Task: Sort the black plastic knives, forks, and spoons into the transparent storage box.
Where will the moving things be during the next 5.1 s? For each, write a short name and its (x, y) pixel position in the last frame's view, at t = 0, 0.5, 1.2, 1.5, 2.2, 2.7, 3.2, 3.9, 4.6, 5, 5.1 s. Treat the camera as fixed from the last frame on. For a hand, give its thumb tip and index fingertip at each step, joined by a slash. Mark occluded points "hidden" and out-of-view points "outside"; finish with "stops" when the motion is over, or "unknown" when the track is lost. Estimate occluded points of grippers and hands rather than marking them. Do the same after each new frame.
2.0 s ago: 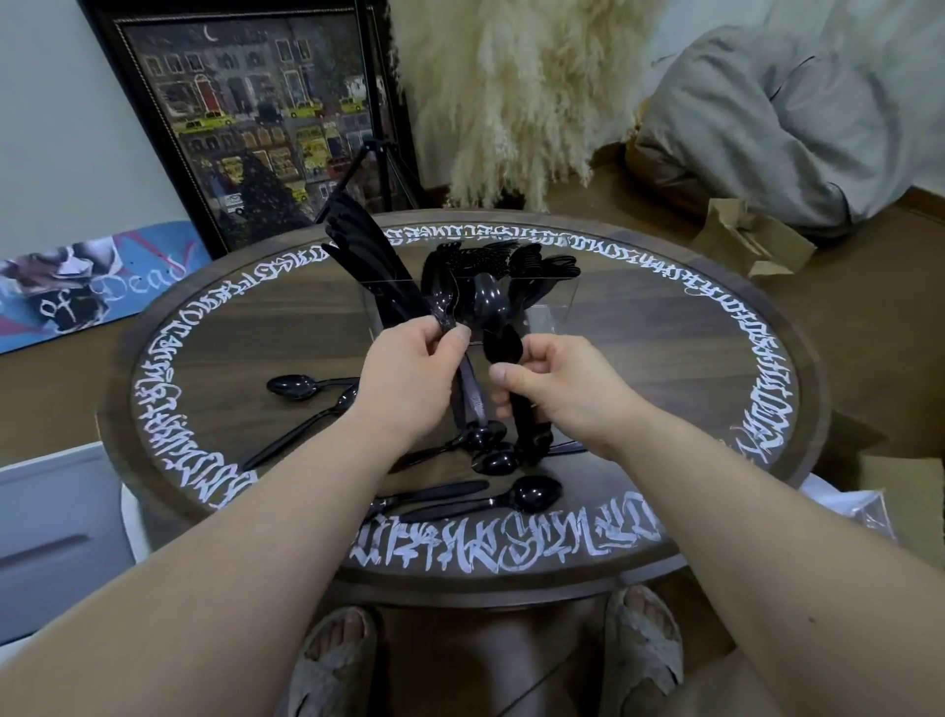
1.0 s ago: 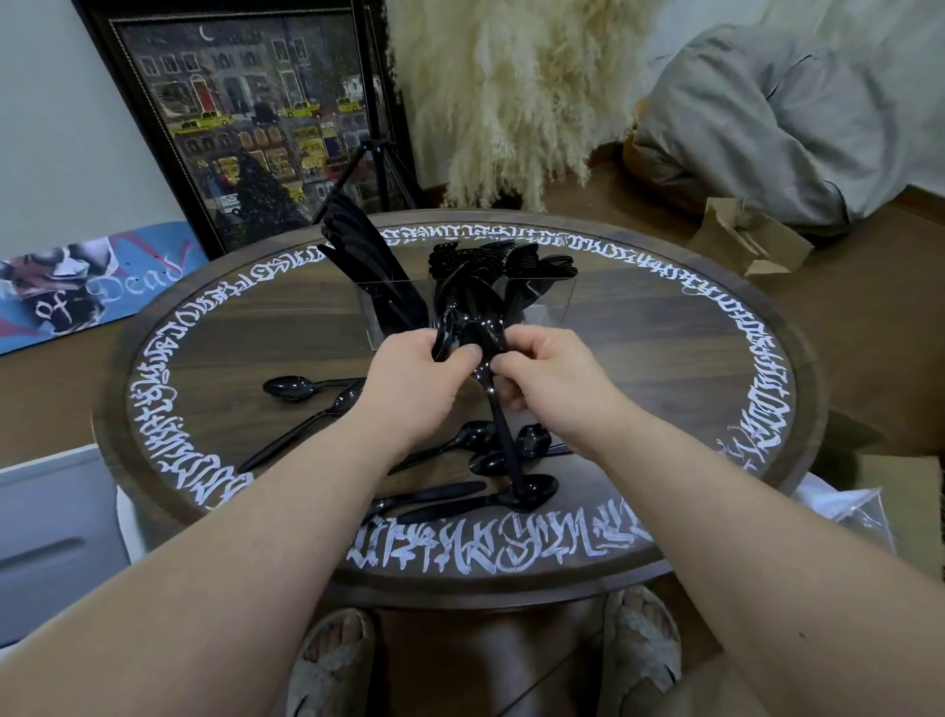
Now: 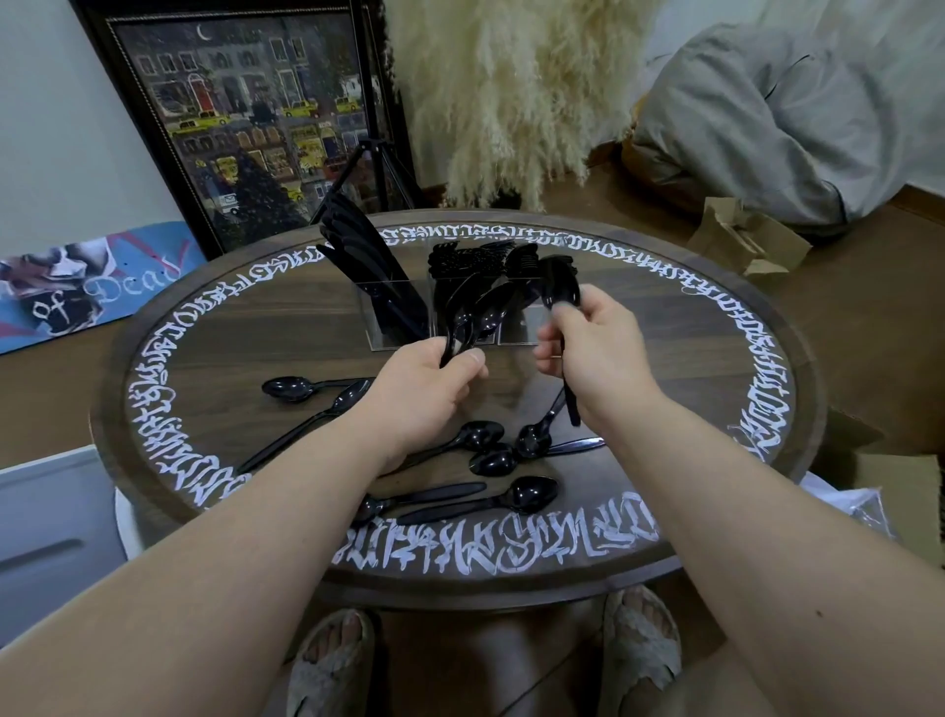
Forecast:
bunch of black plastic spoons: (461, 343) (473, 336) (470, 342) (472, 350) (478, 356) (499, 339) (615, 192) (560, 258) (567, 221) (608, 201) (619, 206)
black plastic spoon: (565, 340) (514, 361) (492, 361) (485, 358) hidden hidden hidden hidden hidden hidden hidden
left hand: (478, 348)/(485, 374) (485, 350)/(496, 379) (469, 331)/(492, 373) (483, 336)/(504, 392) (488, 351)/(464, 379) (503, 340)/(489, 346) (525, 310)/(520, 259) (525, 318)/(521, 260) (528, 323)/(521, 265) (517, 246)/(549, 211) (536, 234)/(571, 203)
right hand: (563, 309)/(541, 304) (520, 313)/(531, 308) (524, 322)/(507, 315) (502, 320)/(495, 310) (526, 319)/(509, 294) (555, 309)/(529, 297) (668, 162)/(653, 137) (591, 233)/(575, 216) (616, 185)/(601, 165) (672, 163)/(657, 138) (690, 171)/(675, 149)

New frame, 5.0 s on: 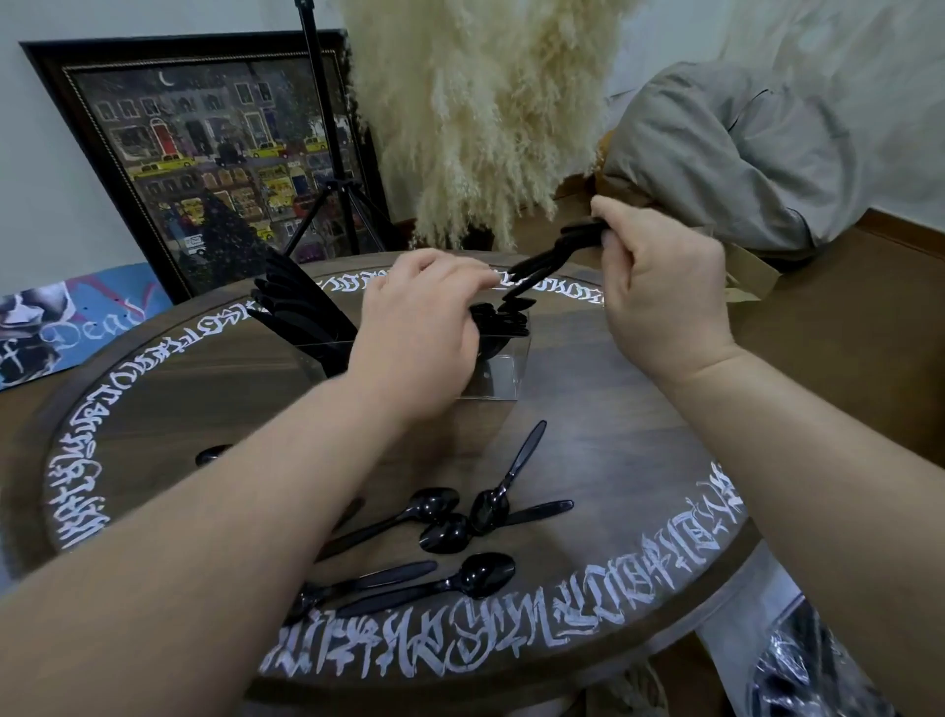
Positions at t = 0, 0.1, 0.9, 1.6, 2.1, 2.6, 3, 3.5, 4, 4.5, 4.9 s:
bunch of black plastic spoons: (551, 260) (563, 265) (513, 292) (499, 328) (501, 334) (502, 337) hidden hidden hidden hidden hidden
black plastic spoon: (509, 478) (509, 478) (509, 478) (509, 478) (509, 478) (509, 478) (509, 478) (507, 488) (522, 486) (553, 496) (477, 483)
black plastic spoon: (496, 520) (496, 520) (496, 520) (496, 520) (496, 520) (496, 520) (496, 520) (486, 503) (508, 485) (518, 483) (463, 460)
black plastic spoon: (436, 587) (436, 587) (436, 587) (436, 587) (436, 587) (436, 587) (436, 587) (444, 582) (438, 550) (391, 463) (429, 449)
left hand: (457, 309)/(492, 269) (480, 293)/(518, 258) (496, 326)/(486, 300) (494, 328)/(481, 302) (490, 326)/(480, 303) (485, 341)/(481, 293) (468, 510)/(460, 441) (441, 585)/(429, 547) (445, 548)/(429, 541) (398, 459)/(396, 462) (439, 450)/(428, 483)
right hand: (612, 223)/(598, 195) (631, 231)/(618, 206) (552, 265)/(537, 244) (517, 320)/(506, 297) (519, 314)/(496, 296) (531, 354)/(520, 291) (538, 496)/(505, 409) (507, 503)/(503, 488) (528, 504)/(524, 486) (525, 503)/(531, 489) (459, 459)/(470, 468)

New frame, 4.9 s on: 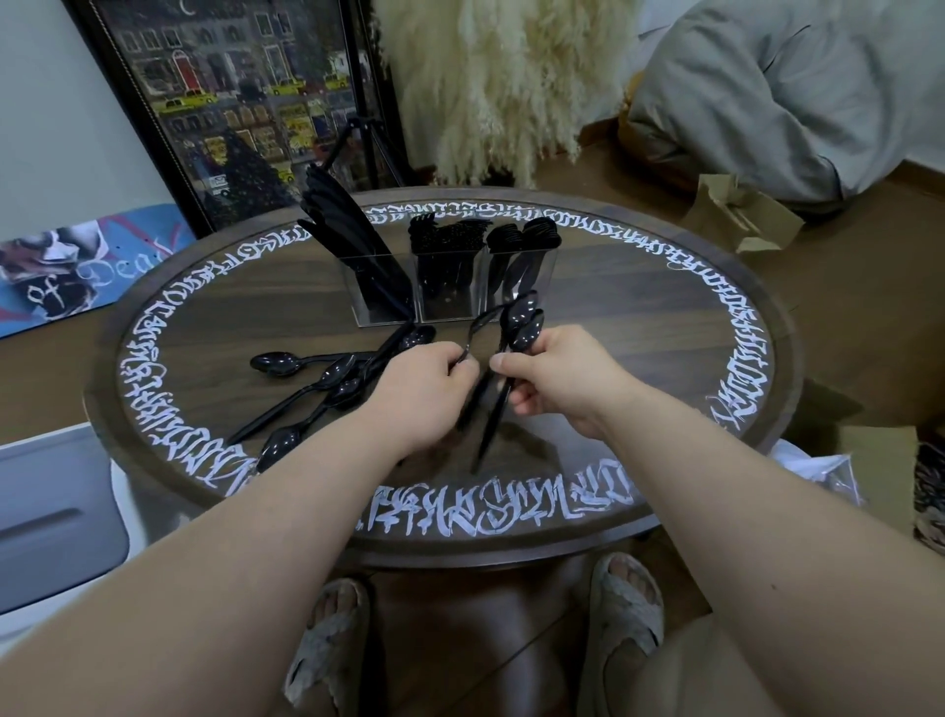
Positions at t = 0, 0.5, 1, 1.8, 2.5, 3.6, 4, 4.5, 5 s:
black plastic spoon: (502, 393) (568, 325) (548, 313) (543, 328) (484, 338) (478, 326) (563, 214) (506, 214) (501, 259)
black plastic spoon: (493, 365) (483, 343) (477, 352) hidden hidden hidden hidden hidden hidden
black plastic spoon: (464, 352) (457, 352) (466, 359) (448, 340) (473, 349) (474, 330) (560, 215) (504, 216) (500, 261)
left hand: (473, 352)/(462, 383) (464, 359)/(468, 385) (473, 349)/(493, 383) (443, 329)/(458, 361) (475, 330)/(473, 386) (461, 326)/(477, 329) (456, 281)/(460, 239) (455, 288)/(452, 227) (455, 299)/(451, 232)
right hand: (490, 361)/(500, 368) (543, 321)/(527, 300) (509, 324)/(499, 312) (532, 301)/(526, 318) (496, 323)/(512, 325) (534, 295)/(513, 272) (653, 179)/(636, 149) (541, 175)/(522, 162) (509, 252)/(498, 198)

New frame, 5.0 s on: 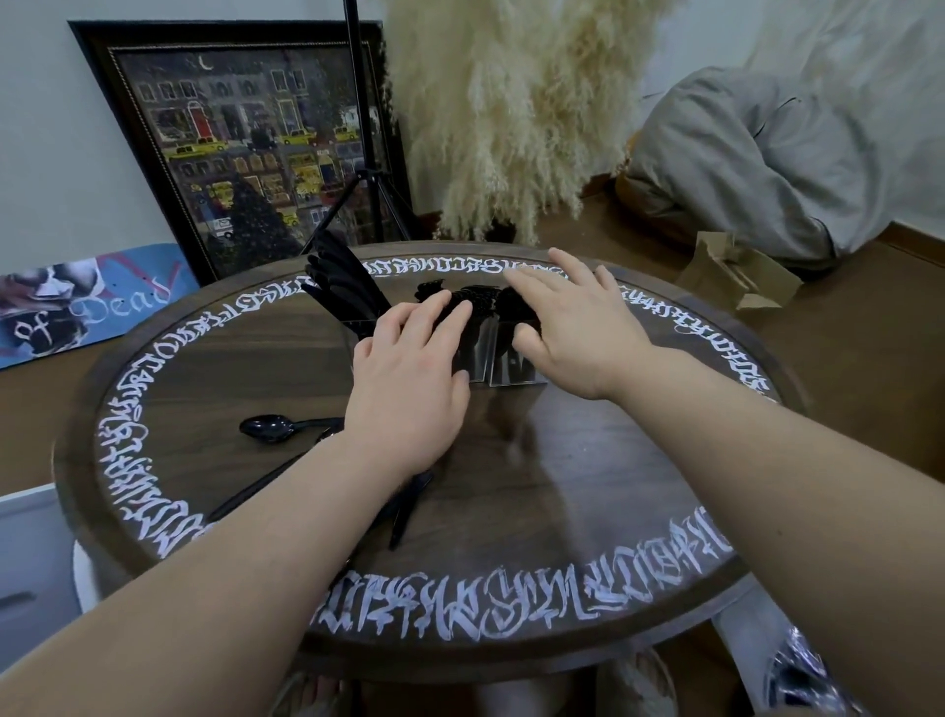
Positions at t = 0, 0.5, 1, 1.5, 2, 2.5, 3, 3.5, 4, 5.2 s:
black plastic spoon: (406, 510) (406, 510) (392, 507) (442, 469) (506, 448) (460, 467) (511, 487) (493, 479) (431, 457) (471, 411)
black plastic spoon: hidden (365, 533) (340, 535) (382, 519) (426, 479) (421, 452) (430, 421) (404, 418) (427, 450) (467, 410)
left hand: (461, 370)/(460, 300) (370, 459)/(364, 409) (352, 548)/(336, 501) (363, 518)/(364, 517) (402, 480)/(415, 469) (415, 457)/(416, 442) (410, 398)/(413, 395) (410, 391)/(425, 409) (422, 416)/(471, 413) (469, 411)/(488, 381)
right hand: (520, 322)/(508, 265) (477, 427)/(445, 386) (464, 460)/(422, 429) (508, 439)/(485, 430) (539, 376)/(514, 377) (453, 463)/(428, 434) (445, 455)/(443, 447) (492, 398)/(485, 398) (461, 399)/(482, 400) (532, 370)/(506, 361)

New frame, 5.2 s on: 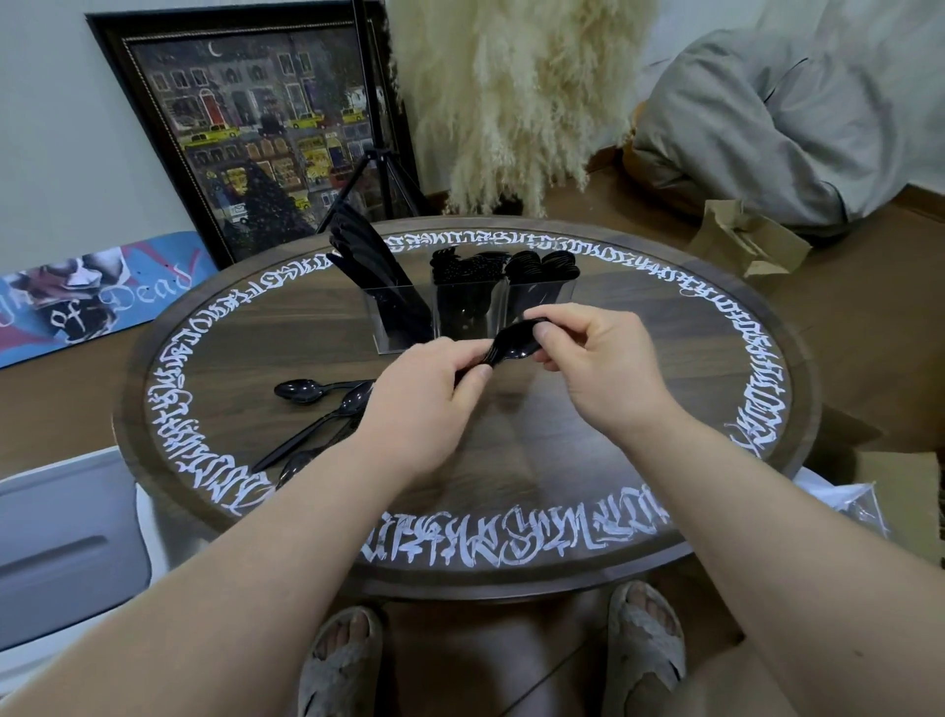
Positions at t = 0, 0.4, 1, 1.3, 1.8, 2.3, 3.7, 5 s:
black plastic spoon: (487, 359) (630, 216) (561, 246) (550, 280) (545, 292) hidden hidden hidden
black plastic spoon: (483, 362) (627, 218) (559, 247) (548, 282) (544, 294) hidden hidden hidden
black plastic spoon: hidden hidden hidden hidden hidden (397, 390) (495, 393) (532, 382)
black plastic spoon: (381, 394) (381, 394) (381, 394) (381, 394) (381, 394) (381, 394) (418, 376) (455, 376)
left hand: (485, 362)/(501, 336) (502, 312)/(504, 269) (525, 278)/(525, 237) (523, 281)/(526, 238) (490, 323)/(492, 270) (365, 427)/(353, 376) (435, 376)/(422, 380) (467, 379)/(466, 345)
right hand: (541, 324)/(518, 316) (722, 178)/(707, 154) (590, 211)/(574, 199) (598, 269)/(549, 224) (588, 307)/(550, 243) (453, 397)/(426, 344) (533, 370)/(517, 373) (482, 363)/(498, 367)

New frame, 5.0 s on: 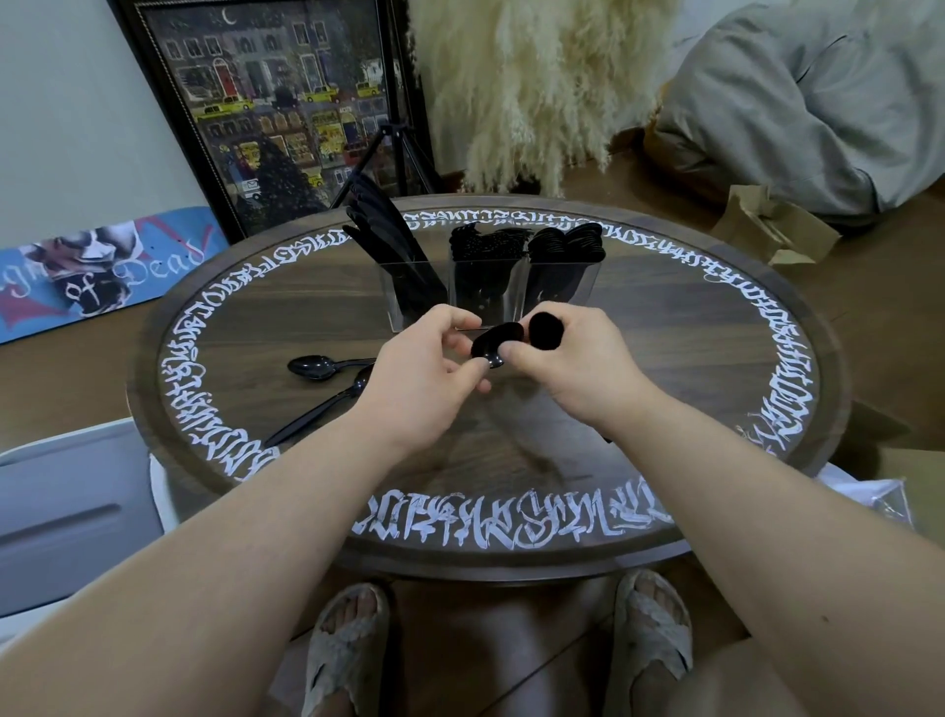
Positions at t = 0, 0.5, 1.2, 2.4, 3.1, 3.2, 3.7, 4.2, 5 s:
transparent storage box: (487, 291) (487, 291) (487, 291) (487, 291) (487, 291) (487, 291) (487, 291) (490, 293) (482, 313)
black plastic spoon: (561, 359) (573, 369) (488, 355) (487, 342) (533, 313) (582, 271) (561, 209) (548, 262) hidden
black plastic spoon: (478, 352) (461, 352) (479, 363) (482, 345) (530, 316) (579, 273) (559, 210) (546, 263) hidden
left hand: (486, 358)/(485, 324) (457, 345)/(473, 372) (476, 346)/(481, 383) (485, 340)/(505, 335) (519, 310)/(521, 280) (518, 297)/(512, 256) (482, 273)/(470, 203) (473, 266)/(472, 222) (454, 280)/(461, 245)
right hand: (501, 342)/(518, 347) (542, 299)/(544, 317) (508, 336)/(530, 332) (542, 309)/(520, 294) (596, 279)/(579, 263) (661, 230)/(646, 204) (600, 158)/(590, 165) (540, 260)/(540, 204) (531, 289)/(542, 203)

